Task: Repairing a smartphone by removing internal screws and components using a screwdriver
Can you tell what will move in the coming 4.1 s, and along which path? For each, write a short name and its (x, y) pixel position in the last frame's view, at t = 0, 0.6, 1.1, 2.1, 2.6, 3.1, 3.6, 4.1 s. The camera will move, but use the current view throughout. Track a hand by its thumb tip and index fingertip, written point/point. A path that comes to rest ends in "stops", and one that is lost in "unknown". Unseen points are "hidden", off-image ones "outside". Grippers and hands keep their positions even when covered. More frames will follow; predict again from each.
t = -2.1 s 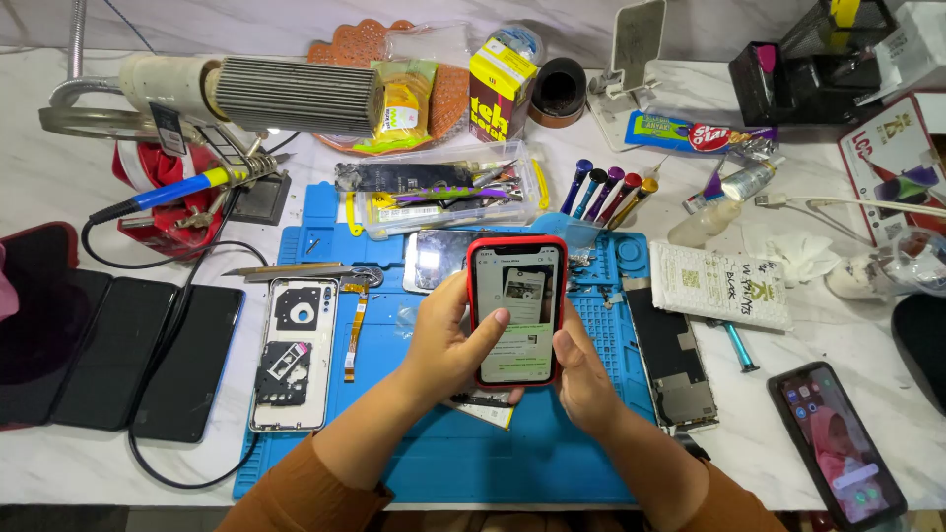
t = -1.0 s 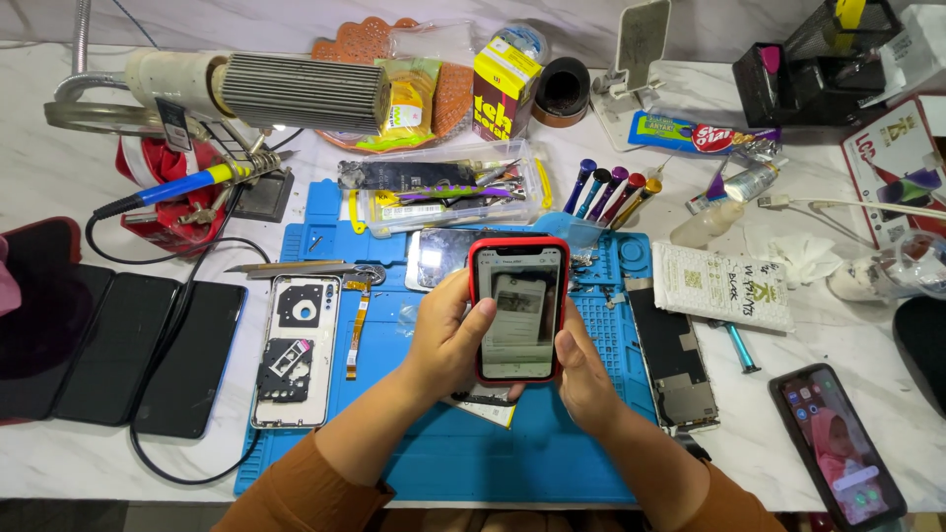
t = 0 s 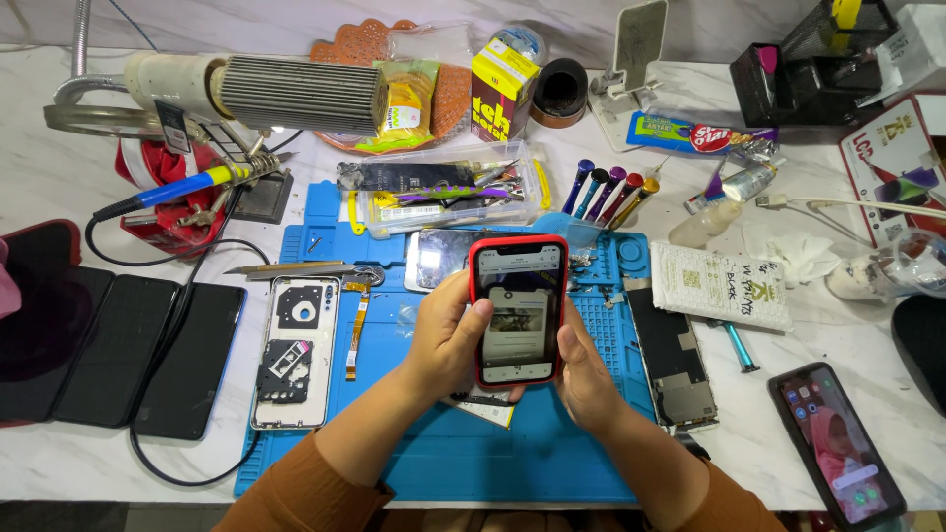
left hand: (491, 295)/(503, 309) (491, 296)/(500, 312) (489, 296)/(499, 315) (489, 295)/(502, 314) (490, 296)/(499, 316) (490, 297)/(500, 318) (489, 296)/(498, 316) (517, 315)/(507, 306)

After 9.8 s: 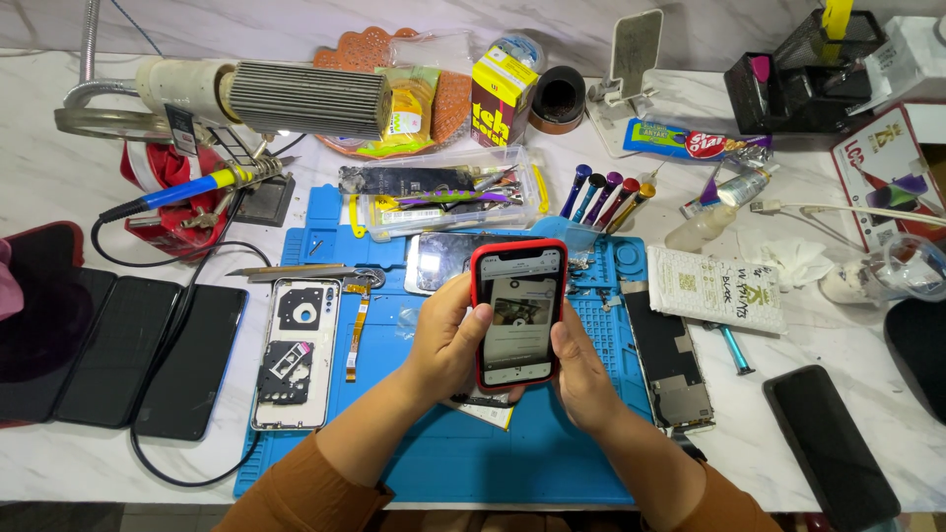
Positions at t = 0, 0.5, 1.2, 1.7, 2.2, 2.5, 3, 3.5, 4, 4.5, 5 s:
smartphone in red case: (519, 313) (518, 314) (518, 314) (518, 315) (508, 318) (512, 318) (509, 317) (502, 323) (524, 316) (759, 275) (719, 287)
gray and black phone midframe: hidden hidden hidden hidden (482, 381) (482, 381) (482, 381) (482, 381) (482, 381) (465, 360) (462, 360)
left hand: (491, 297)/(500, 314) (492, 300)/(500, 318) (489, 302)/(504, 312) (489, 301)/(504, 313) (466, 287)/(500, 296) (465, 293)/(498, 310) (465, 291)/(494, 313) (464, 287)/(488, 313) (479, 287)/(504, 302) (488, 298)/(490, 313) (490, 299)/(485, 318)
right hand: (560, 324)/(538, 277) (548, 331)/(539, 285) (527, 359)/(530, 282) (527, 364)/(528, 287) (514, 364)/(526, 313) (524, 355)/(523, 305) (512, 372)/(518, 292) (501, 387)/(513, 298) (567, 314)/(541, 279) (779, 297)/(756, 283) (753, 297)/(715, 280)

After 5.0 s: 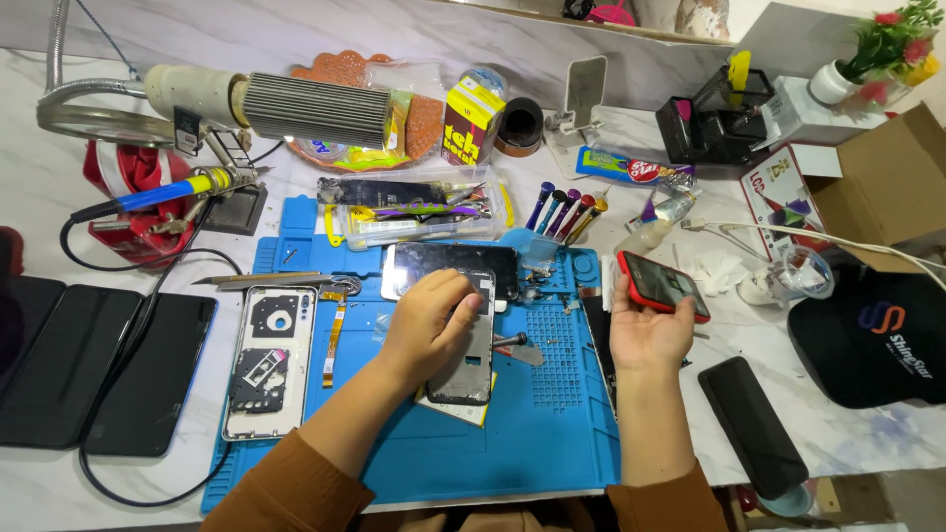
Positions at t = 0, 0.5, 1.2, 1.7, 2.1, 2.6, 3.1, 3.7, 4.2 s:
gray and black phone midframe: (464, 338) (460, 337) (472, 347) (474, 371) (482, 372) (492, 375) (508, 354) (498, 341) (461, 304)
left hand: (476, 293)/(470, 313) (457, 279)/(448, 288) (451, 291)/(454, 273) (460, 297)/(467, 289) (476, 293)/(481, 293) (501, 317)/(496, 288) (501, 326)/(541, 313) (483, 312)/(529, 317) (406, 272)/(494, 284)
right hand: (690, 295)/(659, 282) (673, 289)/(654, 271) (532, 331)/(527, 296) (505, 330)/(511, 295) (520, 316)/(510, 302) (539, 315)/(527, 315) (562, 307)/(554, 305) (588, 299)/(589, 306) (487, 367)/(491, 350)

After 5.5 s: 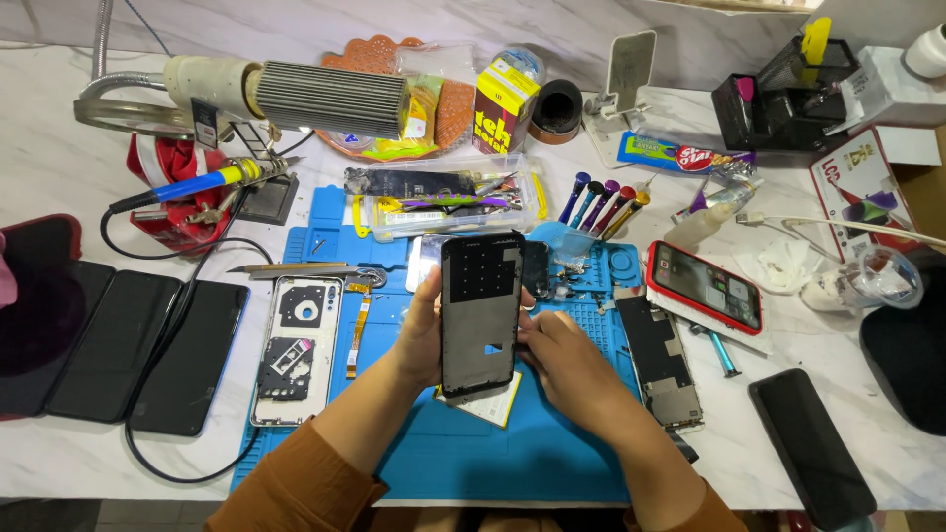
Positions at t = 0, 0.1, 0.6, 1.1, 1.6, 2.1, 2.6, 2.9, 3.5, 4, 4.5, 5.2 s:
gray and black phone midframe: (480, 312) (477, 312) (472, 311) (498, 334) (506, 339) (515, 341) (523, 345) (533, 349) (516, 358) (498, 359) stops
gray precision screwdriver: hidden hidden (551, 317) (566, 312) (567, 314) (567, 313) (563, 314) (567, 312) (574, 310) (576, 308) (587, 311) (574, 317)
left hand: (436, 274)/(526, 288) (429, 276)/(526, 286) (418, 270)/(517, 273) (466, 270)/(551, 316) (478, 284)/(551, 334) (492, 300)/(545, 308) (517, 319)/(543, 282) (545, 352)/(549, 284) (510, 311)/(556, 308) (491, 292)/(549, 367) (483, 279)/(557, 344) (503, 292)/(554, 354)
right hand: (522, 351)/(529, 360) (524, 350)/(529, 358) (552, 333)/(542, 304) (576, 319)/(553, 288) (576, 323)/(557, 287) (576, 319)/(559, 284) (572, 323)/(555, 284) (577, 322)/(560, 281) (579, 318)/(567, 278) (580, 317)/(566, 283) (594, 320)/(584, 280) (573, 327)/(561, 286)

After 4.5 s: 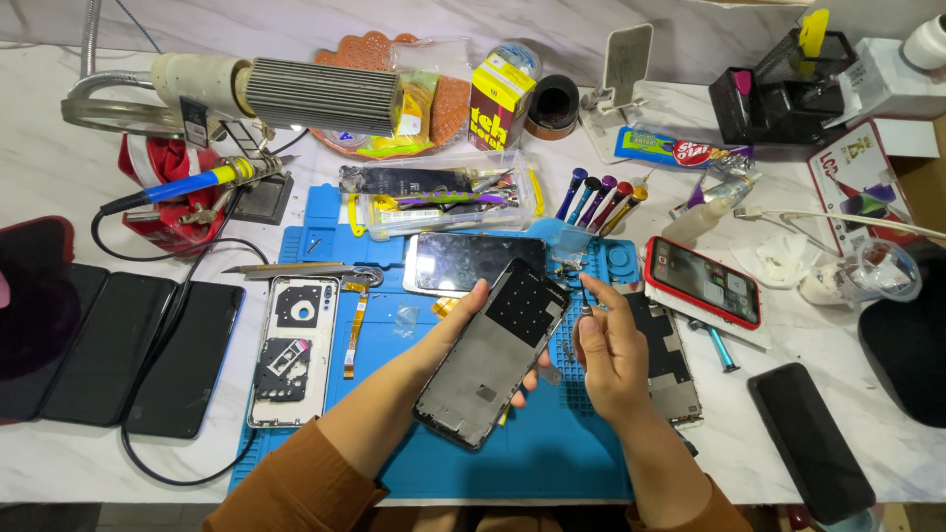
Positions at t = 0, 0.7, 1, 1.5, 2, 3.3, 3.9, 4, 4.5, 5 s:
gray and black phone midframe: (494, 353) (498, 354) (498, 355) (497, 360) (495, 366) (492, 391) (505, 339) (507, 338) (505, 332) (498, 328)
gray precision screwdriver: (587, 310) (573, 316) (571, 316) (570, 320) (566, 324) (543, 335) (595, 318) (591, 318) (586, 356) (576, 362)
left hand: (482, 278)/(557, 343) (501, 291)/(553, 353) (508, 296)/(544, 360) (519, 299)/(542, 351) (523, 314)/(544, 354) (528, 326)/(543, 372) (486, 275)/(555, 317) (485, 275)/(555, 311) (479, 273)/(553, 314) (458, 270)/(540, 307)
right hand: (594, 319)/(583, 278) (572, 326)/(560, 284) (572, 327)/(558, 285) (571, 330)/(554, 292) (571, 330)/(554, 301) (542, 354)/(548, 309) (587, 339)/(596, 326) (581, 340)/(587, 331) (583, 355)/(595, 344) (597, 357)/(584, 348)

